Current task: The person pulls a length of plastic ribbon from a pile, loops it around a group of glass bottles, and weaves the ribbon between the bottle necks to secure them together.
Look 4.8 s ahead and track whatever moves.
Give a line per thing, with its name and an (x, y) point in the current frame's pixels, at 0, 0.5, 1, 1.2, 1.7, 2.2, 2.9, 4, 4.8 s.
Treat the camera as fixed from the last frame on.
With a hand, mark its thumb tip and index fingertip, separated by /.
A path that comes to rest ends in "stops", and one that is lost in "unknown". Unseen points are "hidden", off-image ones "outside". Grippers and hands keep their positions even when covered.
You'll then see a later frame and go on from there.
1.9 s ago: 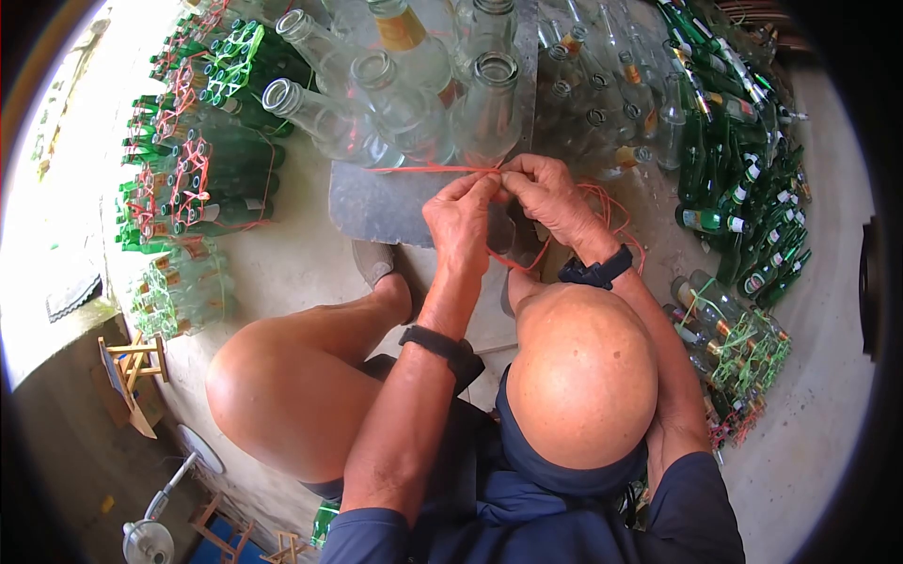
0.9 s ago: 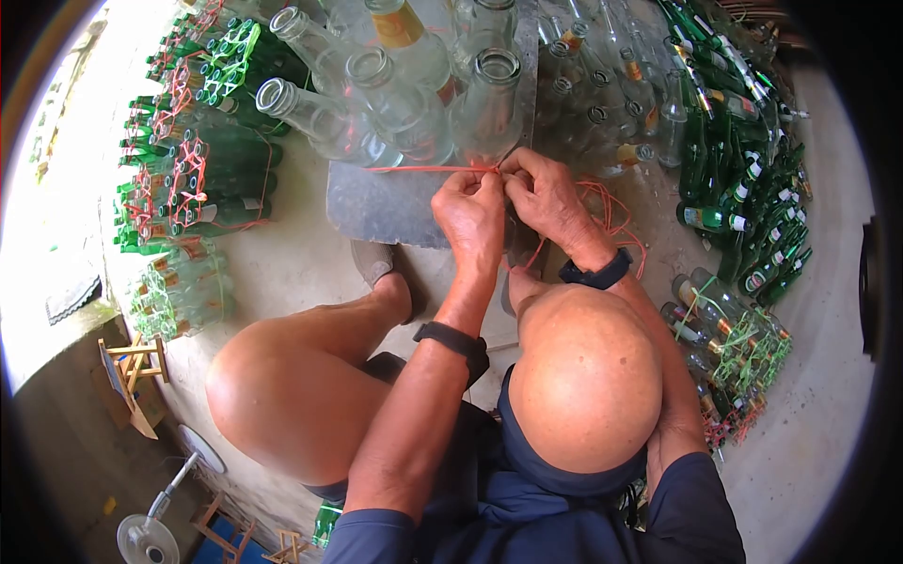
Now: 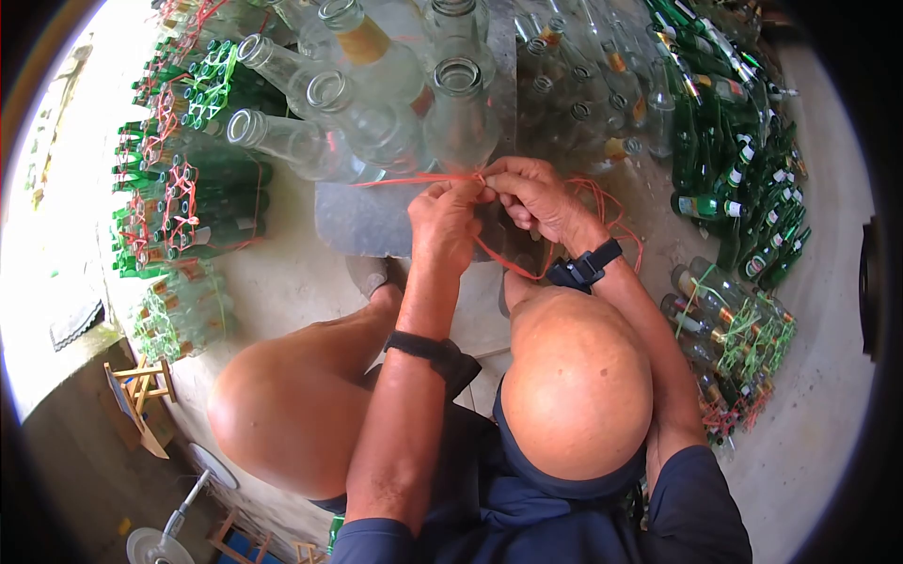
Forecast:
bundle of clear glass bottles: (374, 102) (374, 102) (374, 102) (374, 102) (374, 102) (374, 102) (374, 102) (374, 102) (354, 74)
left hand: (478, 178)/(474, 181) (477, 181)/(476, 180) (481, 182)/(480, 180) (479, 183)/(477, 181) (465, 181)/(467, 185) (470, 184)/(468, 194) (462, 187)/(469, 201) (339, 144)/(295, 74) (383, 98)/(358, 92)
right hand: (491, 178)/(488, 188) (490, 178)/(484, 185) (491, 171)/(489, 187) (495, 168)/(488, 184) (498, 159)/(489, 173) (493, 161)/(489, 170) (494, 165)/(493, 177) outside outside

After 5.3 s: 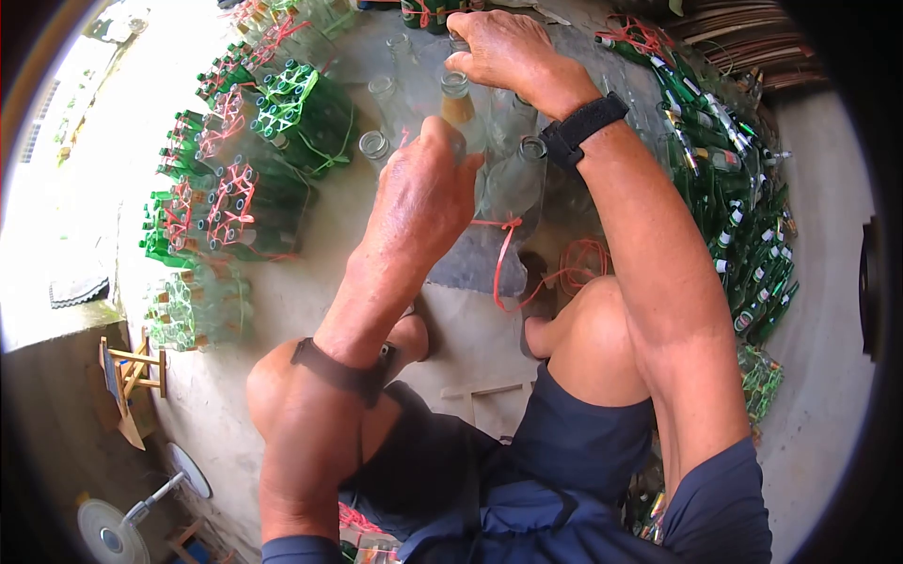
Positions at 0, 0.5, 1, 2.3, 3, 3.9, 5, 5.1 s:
left hand: (475, 158)/(452, 143) (469, 169)/(445, 154) (463, 179)/(445, 161) (460, 188)/(442, 168) (458, 191)/(440, 169) (449, 178)/(421, 105) (450, 160)/(452, 89) (452, 160)/(451, 92)
right hand: (461, 57)/(463, 39) (455, 58)/(468, 40) (463, 58)/(474, 43) (471, 50)/(475, 20) (445, 105)/(463, 87) (453, 129)/(451, 115) (636, 205)/(644, 191) (625, 214)/(637, 198)

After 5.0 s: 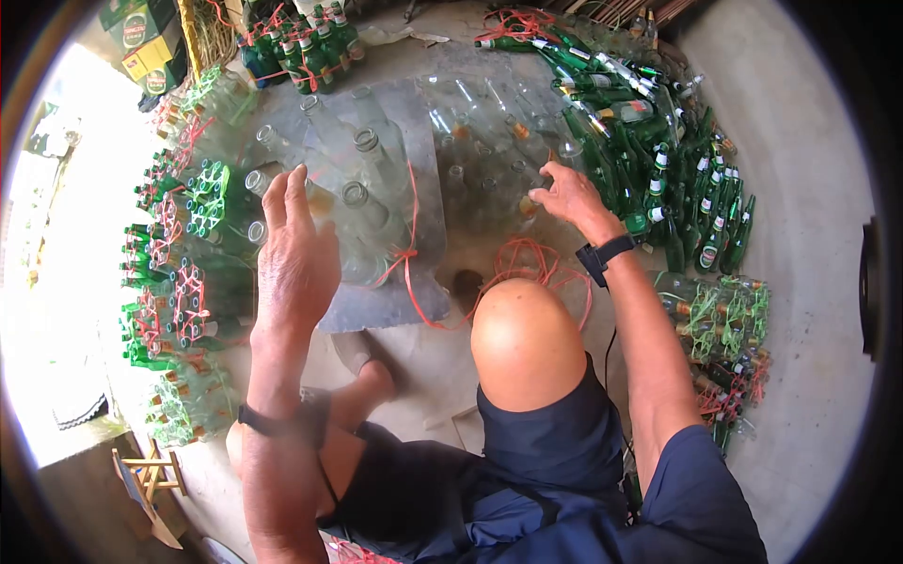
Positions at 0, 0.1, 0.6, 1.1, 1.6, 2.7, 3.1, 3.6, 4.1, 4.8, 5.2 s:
clear glass bottle with orange label: (528, 206) (529, 210) (537, 210) (538, 89) (255, 114) (312, 161) (327, 169) (334, 176) (330, 178) (307, 163) (307, 163)
right hand: (536, 192)/(543, 175) (531, 204)/(540, 184) (543, 200)/(553, 189) (621, 27)/(630, 38) (272, 19)/(302, 14) (298, 123)/(317, 102) (313, 143)/(330, 121) (311, 151)/(334, 133) (309, 152)/(330, 129) (389, 202)/(400, 194) (445, 276)/(439, 272)

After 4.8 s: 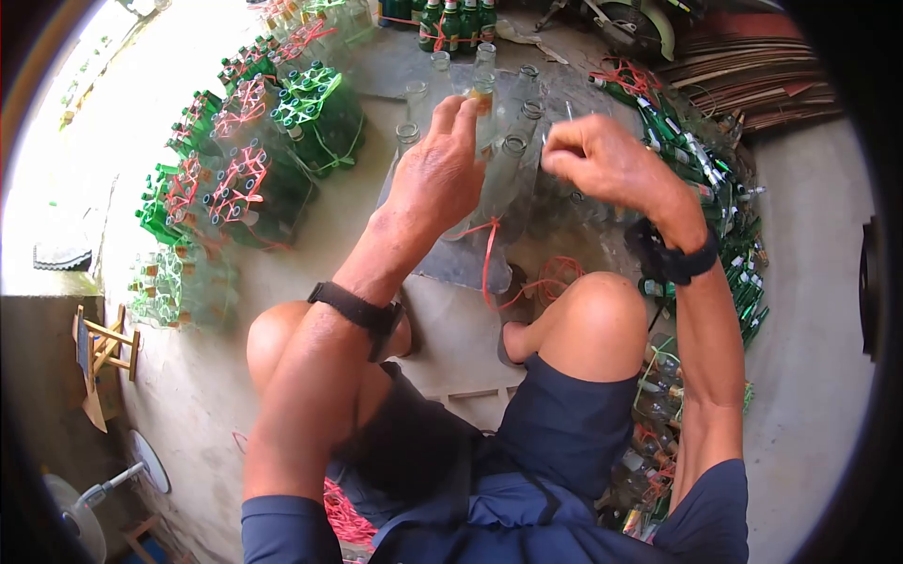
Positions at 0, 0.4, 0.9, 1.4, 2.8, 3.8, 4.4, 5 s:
red plastic ribbon: (494, 224) (494, 224) (491, 247) (508, 233) (526, 175) (576, 207) (528, 161) (527, 174)
left hand: (477, 161)/(470, 103) (485, 156)/(479, 95) (467, 155)/(462, 89) (476, 151)/(469, 102) (525, 189)/(494, 143) (514, 176)/(498, 150) (516, 178)/(500, 152) (505, 206)/(505, 162)
right hand: (553, 164)/(556, 164) (537, 251)/(526, 247) (489, 265)/(481, 261) (520, 250)/(519, 257) (539, 158)/(548, 163) (523, 125)/(540, 128) (537, 161)/(550, 168) (542, 190)/(547, 192)

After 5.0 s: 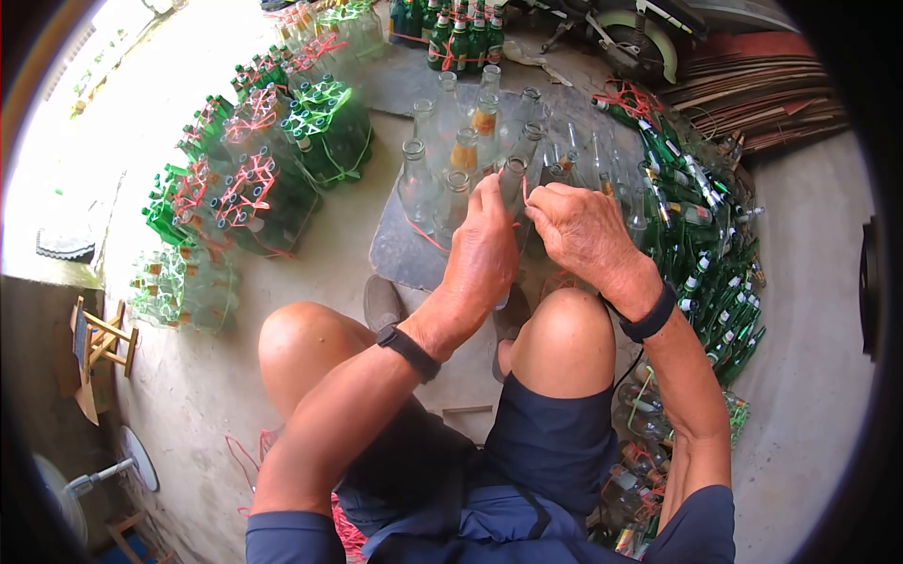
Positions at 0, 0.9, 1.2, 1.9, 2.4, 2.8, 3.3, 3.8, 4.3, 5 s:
red plastic ribbon: (526, 193) (546, 203) (581, 189) (491, 98) (383, 114) (410, 121) (417, 126) (415, 123) (413, 126) (459, 203)
left hand: (504, 224)/(505, 181) (503, 209)/(512, 215) (483, 203)/(502, 202) (459, 203)/(478, 205) (430, 200)/(454, 198) (432, 197)/(453, 201) (429, 192)/(448, 198) (433, 188)/(446, 190) (447, 211)/(451, 211) (515, 201)/(490, 168)
right hand: (540, 208)/(544, 211) (618, 216)/(624, 221) (697, 185)/(707, 199) (616, 47)/(626, 60) (453, 50)/(464, 52) (459, 61)/(469, 58) (489, 73)/(504, 81) (529, 93)/(528, 101) (543, 141)/(539, 114) (528, 159)/(541, 117)

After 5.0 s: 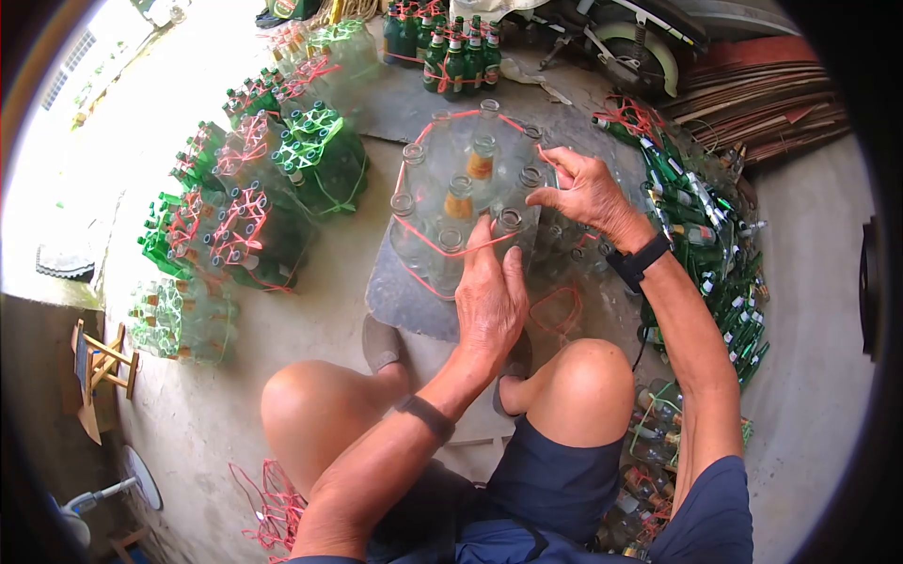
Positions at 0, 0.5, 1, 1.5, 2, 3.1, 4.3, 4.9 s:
right hand: (527, 203)/(541, 154) (528, 201)/(544, 174) (530, 197)/(549, 203) (541, 213)/(548, 215) (544, 256)/(545, 254) (492, 219)/(499, 212) (533, 217)/(534, 218) (542, 256)/(546, 255)

